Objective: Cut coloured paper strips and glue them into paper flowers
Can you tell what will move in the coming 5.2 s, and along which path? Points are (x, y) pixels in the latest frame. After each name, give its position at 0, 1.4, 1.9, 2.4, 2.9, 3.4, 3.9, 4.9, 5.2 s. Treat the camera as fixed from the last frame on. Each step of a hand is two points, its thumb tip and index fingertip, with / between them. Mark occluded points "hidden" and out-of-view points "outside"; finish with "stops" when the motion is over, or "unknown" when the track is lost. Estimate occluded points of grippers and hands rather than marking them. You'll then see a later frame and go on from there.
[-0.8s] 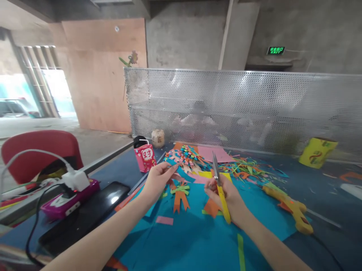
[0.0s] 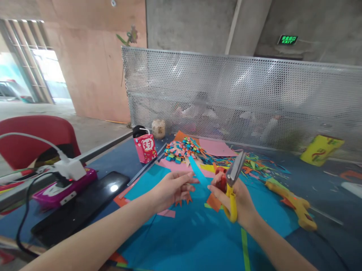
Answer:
yellow-handled scissors: (231, 185) (220, 194) (220, 194) (220, 196) (220, 197) (221, 193) stops
blue paper strip: (199, 173) (172, 152) (178, 156) (176, 155) (176, 155) (169, 149) (173, 151) (175, 154) (175, 154)
left hand: (196, 175)/(195, 175) (179, 155)/(177, 159) (180, 156)/(179, 160) (180, 156)/(178, 161) (179, 157)/(178, 160) (171, 150)/(171, 155) (176, 154)/(176, 158) (178, 156)/(176, 161) (178, 157)/(177, 161)
right hand: (209, 186)/(217, 184) (208, 196)/(216, 200) (208, 198)/(217, 203) (207, 200)/(217, 205) (207, 203)/(217, 208) (209, 198)/(220, 202) (210, 197)/(219, 200) (208, 197)/(221, 201) (207, 197)/(219, 201)

